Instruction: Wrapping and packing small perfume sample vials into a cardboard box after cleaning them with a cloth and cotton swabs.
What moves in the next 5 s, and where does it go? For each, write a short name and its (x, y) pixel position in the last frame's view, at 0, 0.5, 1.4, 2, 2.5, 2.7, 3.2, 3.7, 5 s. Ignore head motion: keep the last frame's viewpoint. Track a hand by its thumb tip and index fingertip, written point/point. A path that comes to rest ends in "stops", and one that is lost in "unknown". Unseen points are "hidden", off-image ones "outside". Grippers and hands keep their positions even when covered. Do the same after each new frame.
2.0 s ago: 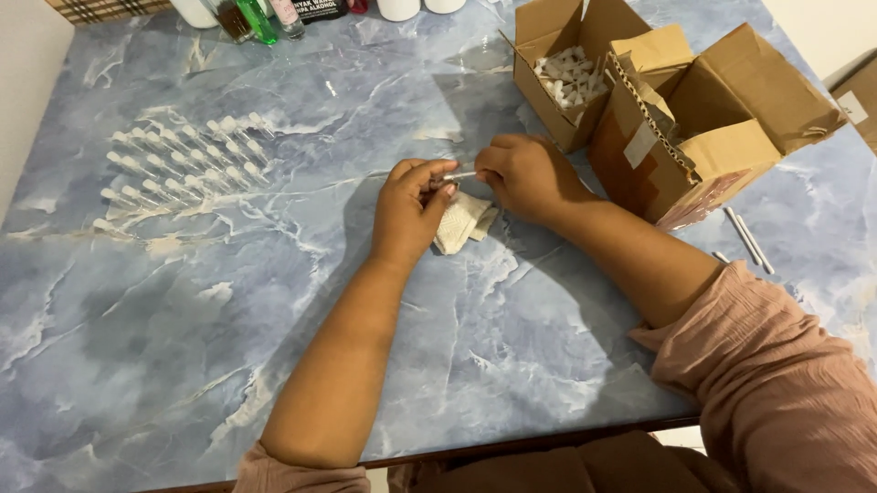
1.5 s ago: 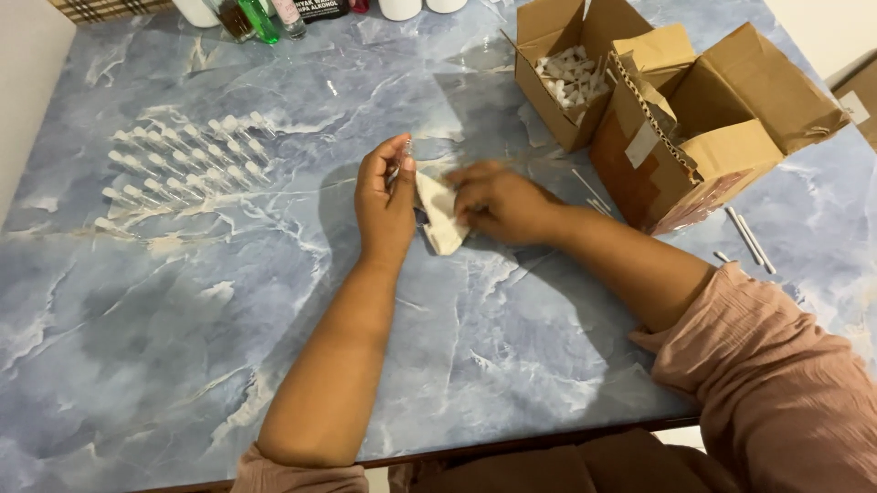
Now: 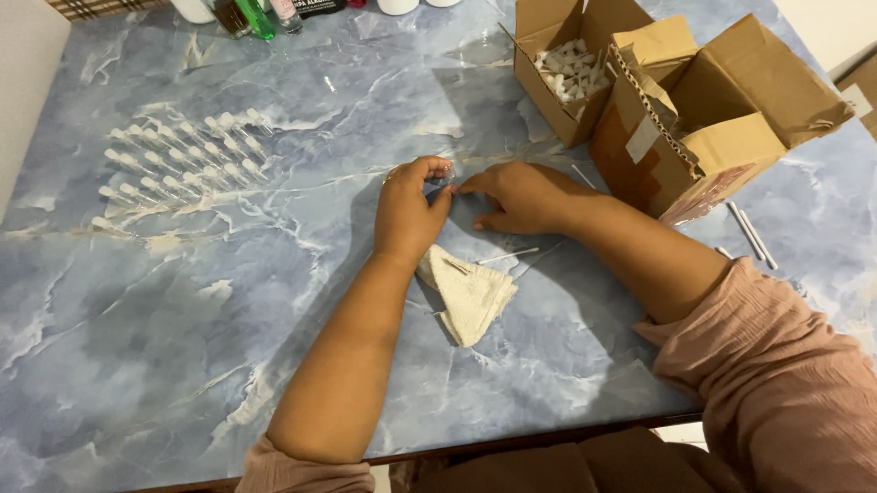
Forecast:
left hand: (453, 190)/(447, 170) (447, 192)/(446, 155) (434, 183)/(436, 145) (481, 98)/(471, 61) (527, 40)/(545, 54) (532, 67)/(538, 65) (532, 51)/(540, 50) (528, 25)/(541, 34) (452, 215)/(452, 185)
right hand: (476, 223)/(462, 192) (474, 224)/(462, 192) (478, 227)/(465, 195) (518, 90)/(511, 76) (604, 24)/(604, 49) (589, 58)/(593, 66) (563, 78)/(580, 74) outside/(569, 5) (493, 211)/(488, 198)

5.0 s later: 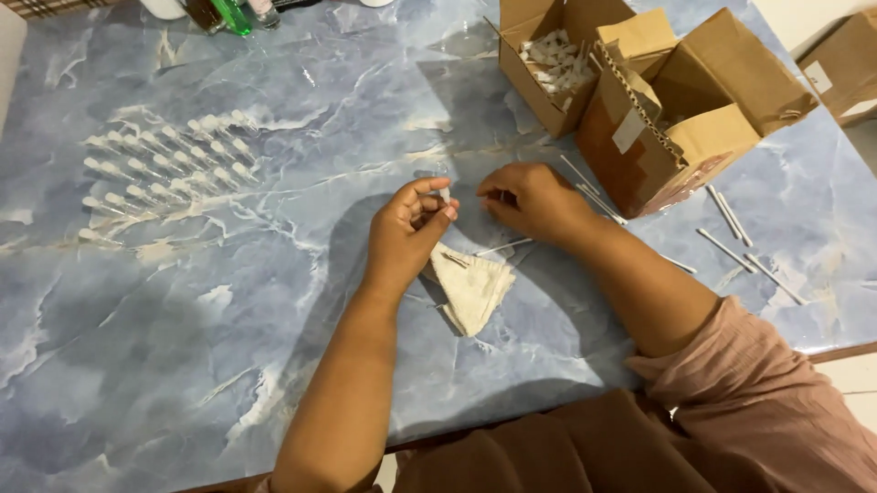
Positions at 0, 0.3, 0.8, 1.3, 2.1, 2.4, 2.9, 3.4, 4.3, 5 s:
white cotton swab: (503, 246) (503, 246) (497, 248) (494, 248) (491, 213) (484, 179) (466, 200) (463, 207) (464, 206) (493, 203)
small white vial cap with stem: (445, 196) (441, 193) (439, 192) (437, 191) (422, 186) (427, 195) (435, 209) (444, 210) (445, 209) (422, 190)
left hand: (449, 213)/(448, 183) (444, 206)/(443, 178) (442, 206)/(443, 172) (441, 201)/(441, 173) (419, 195)/(426, 164) (439, 196)/(442, 168) (454, 212)/(454, 178) (461, 216)/(462, 188) (460, 217)/(463, 189) (442, 193)/(446, 171)
right hand: (487, 206)/(481, 193) (486, 227)/(483, 213) (499, 249)/(498, 232) (482, 242)/(486, 228) (502, 214)/(504, 214) (490, 182)/(488, 176) (483, 198)/(485, 196) (483, 206)/(482, 204) (484, 203)/(482, 205) (503, 207)/(503, 205)

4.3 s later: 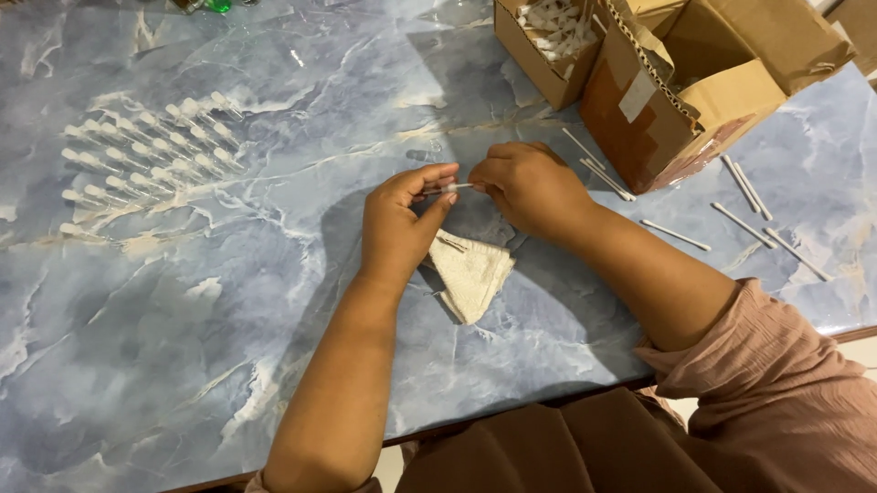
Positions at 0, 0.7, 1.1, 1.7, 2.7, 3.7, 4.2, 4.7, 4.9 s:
white cotton swab: (460, 186) (491, 182) (491, 182) hidden hidden hidden hidden (479, 197) (479, 197)
small white vial cap with stem: (438, 189) (413, 169) (398, 157) (399, 154) (410, 157) (419, 152) (421, 149) stops
left hand: (455, 197)/(457, 166) (434, 171)/(438, 147) (406, 160)/(397, 142) (406, 158)/(396, 141) (416, 161)/(408, 142) (425, 179)/(401, 125) (425, 174)/(414, 136) (421, 166)/(413, 138) (421, 166)/(412, 137)
right hand: (481, 182)/(480, 183) (502, 186)/(502, 183) (482, 191)/(481, 178) (437, 172)/(435, 137) (430, 171)/(423, 152) (421, 165)/(425, 151) (420, 162)/(421, 149) (430, 138)/(425, 128) (430, 144)/(431, 134)

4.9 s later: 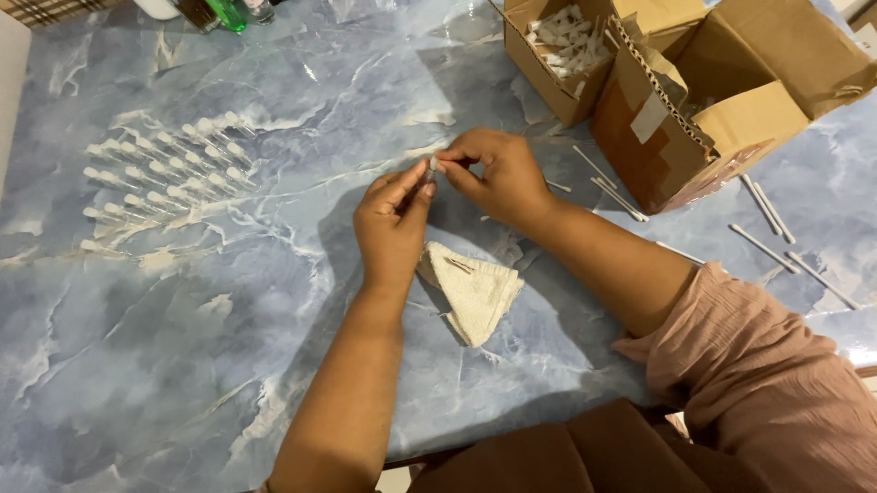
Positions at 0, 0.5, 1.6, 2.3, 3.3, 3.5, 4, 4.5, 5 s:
small clear glass vial: (430, 177) (427, 169) (429, 172) (428, 172) (388, 177) (282, 174) (120, 258) (122, 251) (118, 248)
small white vial cap with stem: (433, 163) (424, 153) (425, 156) (424, 156) (390, 161) (280, 159) (110, 247) stops
left hand: (429, 185)/(421, 157) (423, 184)/(403, 145) (423, 180)/(414, 149) (423, 179)/(417, 152) (394, 185)/(384, 158) (285, 187)/(276, 159) (108, 273)/(105, 253) (135, 283)/(108, 251) (130, 281)/(101, 259)
right hand: (438, 163)/(439, 154) (437, 186)/(429, 146) (429, 190)/(420, 142) (432, 189)/(419, 144) (402, 182)/(386, 151) (297, 180)/(274, 158) (137, 257)/(110, 245) (137, 254)/(122, 246) (142, 253)/(135, 241)

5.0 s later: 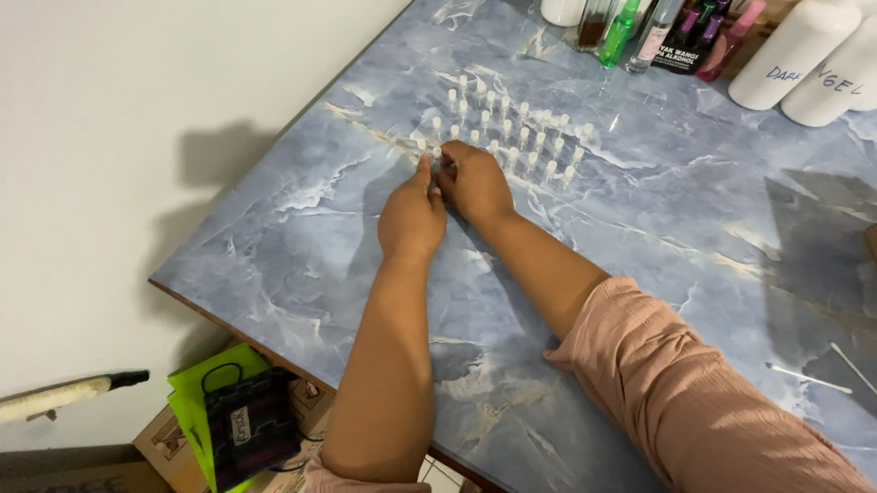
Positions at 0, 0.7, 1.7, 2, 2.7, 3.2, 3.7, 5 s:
small clear glass vial: (437, 162) (461, 171) stops
small white vial cap with stem: (437, 152) (462, 163) stops
left hand: (435, 194)/(423, 161) (425, 174)/(433, 165) (869, 356)/outside (872, 360)/outside outside outside outside outside
right hand: (440, 176)/(441, 163) (484, 247)/(478, 235) (770, 337)/(761, 312) (750, 341)/(750, 319) outside outside outside outside

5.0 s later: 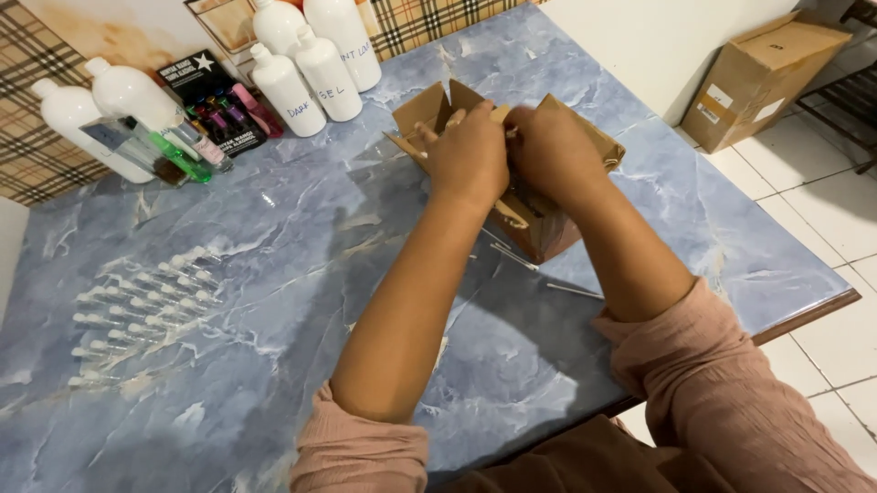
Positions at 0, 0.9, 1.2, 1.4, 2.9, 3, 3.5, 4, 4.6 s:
folded off-white cloth: (440, 353) (440, 353) (440, 353) (440, 353) (421, 371) (423, 368) (448, 288) (458, 273) (425, 279)
small clear glass vial: hidden (387, 283) (367, 270) (363, 265) (357, 257) (356, 257) (354, 257) (361, 255) (379, 260)
left hand: (485, 150)/(488, 110) (389, 292)/(384, 264) (372, 273)/(368, 258) (368, 271)/(366, 255) (356, 264)/(357, 246) (357, 265)/(357, 246) (356, 262)/(357, 245) (357, 260)/(361, 243) (377, 268)/(378, 252)
right hand: (514, 139)/(512, 133) (400, 292)/(384, 269) (408, 284)/(392, 263) (415, 274)/(409, 264) (374, 370)/(354, 339) (384, 367)/(370, 345) (405, 260)/(423, 263) (405, 271)/(418, 249) (393, 280)/(381, 273)

